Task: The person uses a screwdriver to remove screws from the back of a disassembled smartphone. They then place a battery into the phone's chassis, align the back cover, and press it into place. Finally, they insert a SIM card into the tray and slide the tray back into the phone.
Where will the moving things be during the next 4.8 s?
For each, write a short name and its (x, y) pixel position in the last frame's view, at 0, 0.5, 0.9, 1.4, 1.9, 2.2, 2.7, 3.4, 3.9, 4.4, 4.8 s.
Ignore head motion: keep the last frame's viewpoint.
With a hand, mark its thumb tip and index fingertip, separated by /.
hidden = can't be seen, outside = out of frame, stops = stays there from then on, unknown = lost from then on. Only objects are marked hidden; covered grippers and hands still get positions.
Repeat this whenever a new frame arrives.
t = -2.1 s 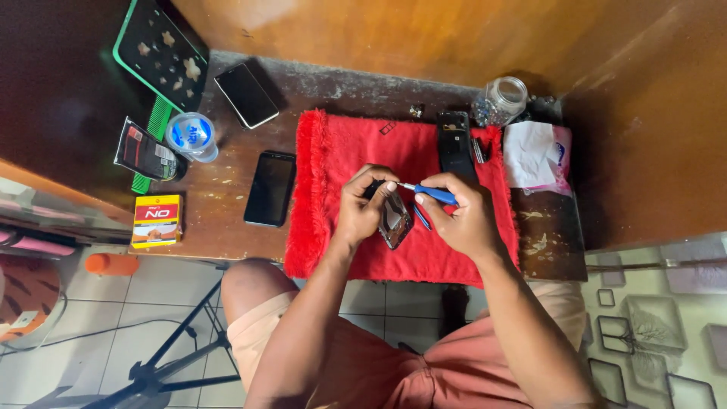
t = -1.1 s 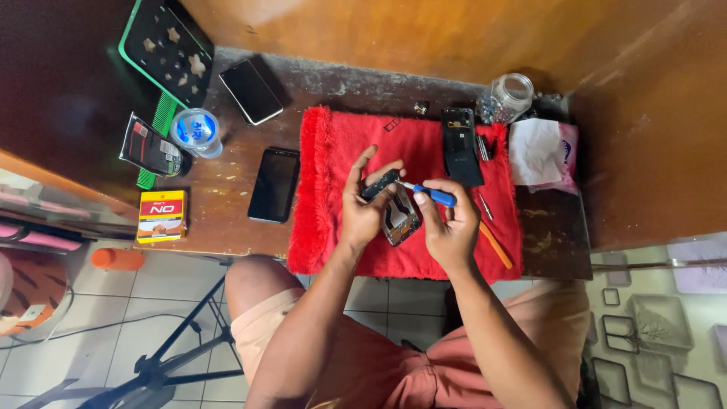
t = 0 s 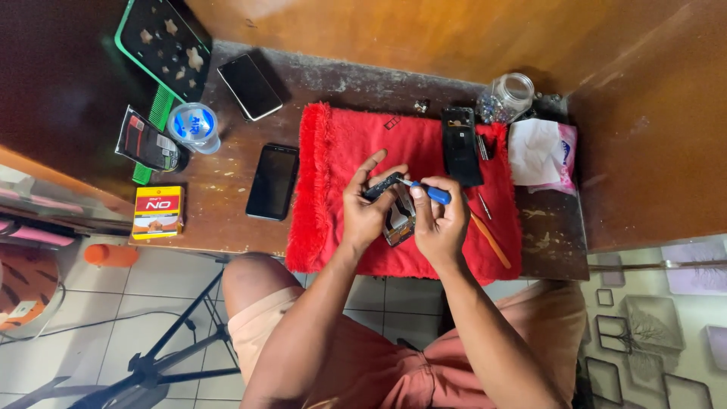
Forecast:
blue-handled screwdriver: (429, 191) (428, 197) (428, 199) (423, 200) (422, 201) (415, 202) (413, 196) (431, 200) (428, 206) stops
left hand: (398, 189)/(382, 150) (403, 189)/(388, 155) (402, 188)/(390, 158) (403, 188)/(396, 165) (406, 190)/(402, 171) (407, 190)/(404, 174) (404, 189)/(401, 172) (405, 189)/(402, 173) stops
right hand: (419, 191)/(427, 186) (408, 195)/(425, 190) (408, 194)/(428, 196) (416, 200)/(425, 195) (411, 197)/(419, 195) (411, 203)/(411, 202) (415, 199)/(412, 196) (421, 196)/(442, 204) (411, 201)/(435, 208) (422, 201)/(436, 214) (419, 203)/(431, 207)

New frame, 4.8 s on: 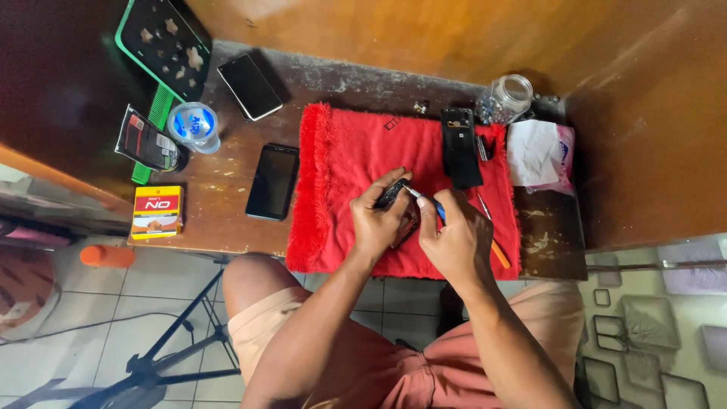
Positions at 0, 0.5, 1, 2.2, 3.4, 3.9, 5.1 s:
left hand: (409, 189)/(406, 175) (410, 191)/(407, 176) (410, 190)/(408, 176) (417, 197)/(411, 180) (419, 199)/(413, 184) (420, 199)/(417, 186) (422, 201)/(419, 189)
right hand: (421, 202)/(432, 205) (424, 197)/(436, 216) (427, 197)/(441, 218) (418, 218)/(430, 222) (422, 217)/(434, 213) (417, 216)/(436, 208) (426, 216)/(435, 215)

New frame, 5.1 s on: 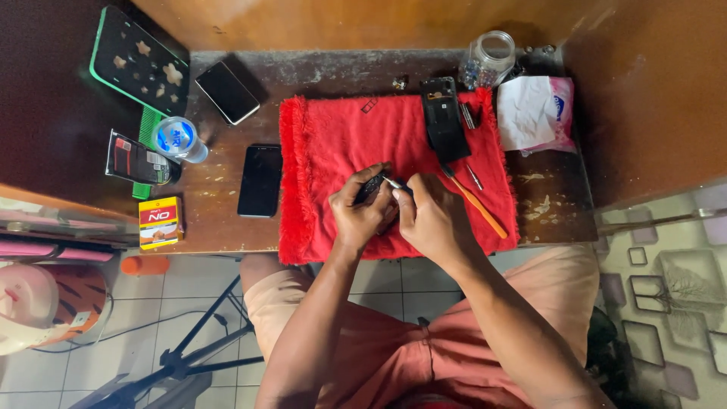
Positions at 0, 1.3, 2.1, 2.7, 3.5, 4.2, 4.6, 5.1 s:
disassembled smartphone chassis: (374, 195) (374, 196) (377, 197) (378, 197) (378, 197) (363, 208) (348, 168) (347, 171)
blue-handled screwdriver: (402, 189) (404, 191) (407, 193) (409, 194) (412, 194) (447, 191) (434, 196) (443, 199)
left hand: (392, 181)/(385, 169) (390, 183)/(385, 171) (396, 185)/(389, 173) (394, 185)/(390, 174) (393, 185)/(391, 174) (342, 182)/(338, 168) (340, 191)/(335, 163) (360, 206)/(339, 165)
right hand: (400, 195)/(409, 193) (400, 192)/(413, 193) (398, 196)/(405, 196) (403, 195)/(409, 198) (405, 187)/(412, 191) (436, 191)/(441, 183) (437, 202)/(435, 193) (445, 148)/(466, 131)

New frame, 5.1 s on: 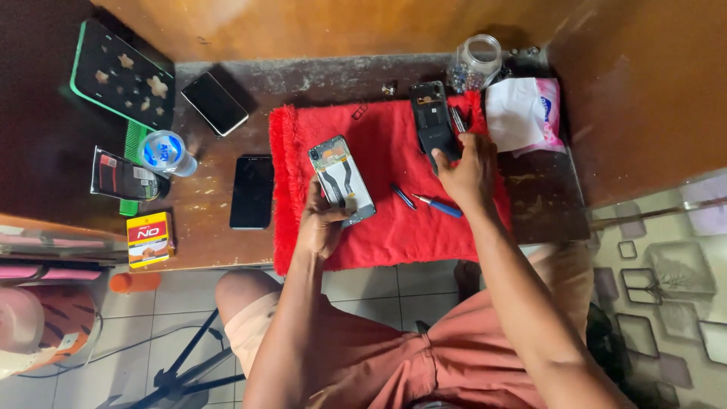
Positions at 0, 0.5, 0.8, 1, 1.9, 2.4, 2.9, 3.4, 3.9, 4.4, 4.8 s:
disassembled smartphone chassis: (341, 181) (342, 168) (345, 165) (346, 160) (357, 161) (361, 164) (368, 173) (371, 170) (377, 173) (377, 177) (373, 179)
flat black phone battery: (443, 150) (437, 139) (440, 140) (446, 133) (395, 163) (400, 183) (398, 163) (374, 182) (374, 186) (370, 188) (365, 192)
left hand: (355, 216)/(333, 175) (346, 196)/(326, 157) (347, 192)/(330, 153) (349, 191)/(332, 145) (349, 202)/(340, 140) (351, 205)/(344, 144) (354, 224)/(351, 155) (359, 223)/(352, 151) (363, 222)/(356, 155) (368, 202)/(361, 152) (336, 176)/(358, 153)
right hand: (438, 154)/(459, 137) (430, 158)/(457, 131) (436, 159)/(456, 131) (451, 138)/(457, 129) (405, 163)/(415, 158) (386, 195)/(416, 193) (413, 163)/(437, 130) (392, 179)/(396, 155) (388, 183)/(402, 154) (387, 181)/(398, 158) (381, 184)/(392, 163)

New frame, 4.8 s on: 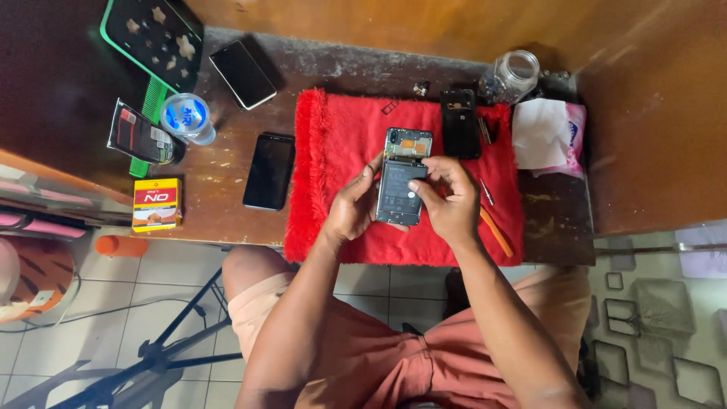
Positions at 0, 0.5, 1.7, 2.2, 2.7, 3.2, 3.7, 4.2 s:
disassembled smartphone chassis: (403, 176) (405, 181) (402, 180) (402, 178) (400, 182) (397, 186) (397, 188) (391, 194)
flat black phone battery: (401, 187) (402, 192) (400, 191) (399, 190) (397, 194) (396, 201) (396, 204) (390, 212)
left hand: (369, 168)/(390, 148) (396, 183)/(395, 144) (388, 176)/(399, 178) (388, 175)/(390, 187) (402, 174)/(398, 174) (407, 179)/(396, 177) (412, 179)/(396, 183) (411, 181)/(401, 175)
right hand: (408, 183)/(423, 163) (410, 188)/(429, 166) (408, 184)/(417, 180) (406, 184)/(412, 180) (402, 193)/(412, 185) (414, 183)/(420, 176) (410, 186)/(419, 179) (403, 190)/(411, 183)

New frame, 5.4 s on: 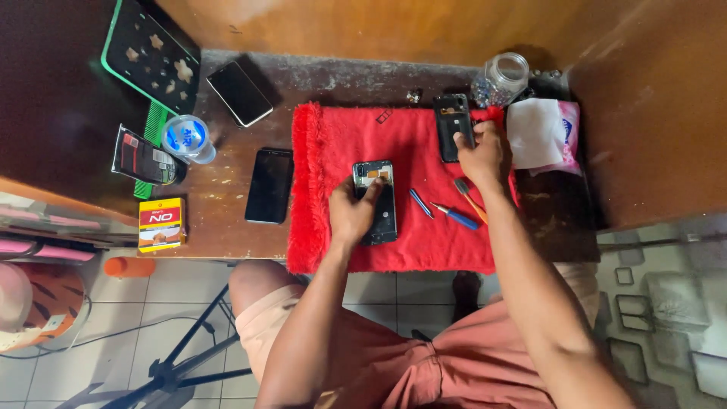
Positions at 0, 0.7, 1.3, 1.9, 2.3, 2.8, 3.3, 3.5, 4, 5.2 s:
black phone back cover: (454, 127) (458, 125) (412, 175) (387, 183) (382, 187) stops
left hand: (386, 179)/(378, 189) (362, 156)/(379, 176) (370, 189)/(338, 150) (372, 188)/(342, 162) (368, 183)/(341, 160) (362, 181)/(341, 165) (362, 181)/(345, 168) (361, 182)/(347, 166) (367, 184)/(357, 161) (365, 182)/(361, 166)
right hand: (457, 135)/(474, 130) (457, 136)/(475, 122) (413, 198)/(423, 181) (387, 204)/(401, 185) (386, 208)/(399, 190) (385, 210)/(397, 192) (378, 214)/(392, 196) (374, 221)/(396, 197) (376, 216)/(399, 191) (369, 216)/(388, 192)

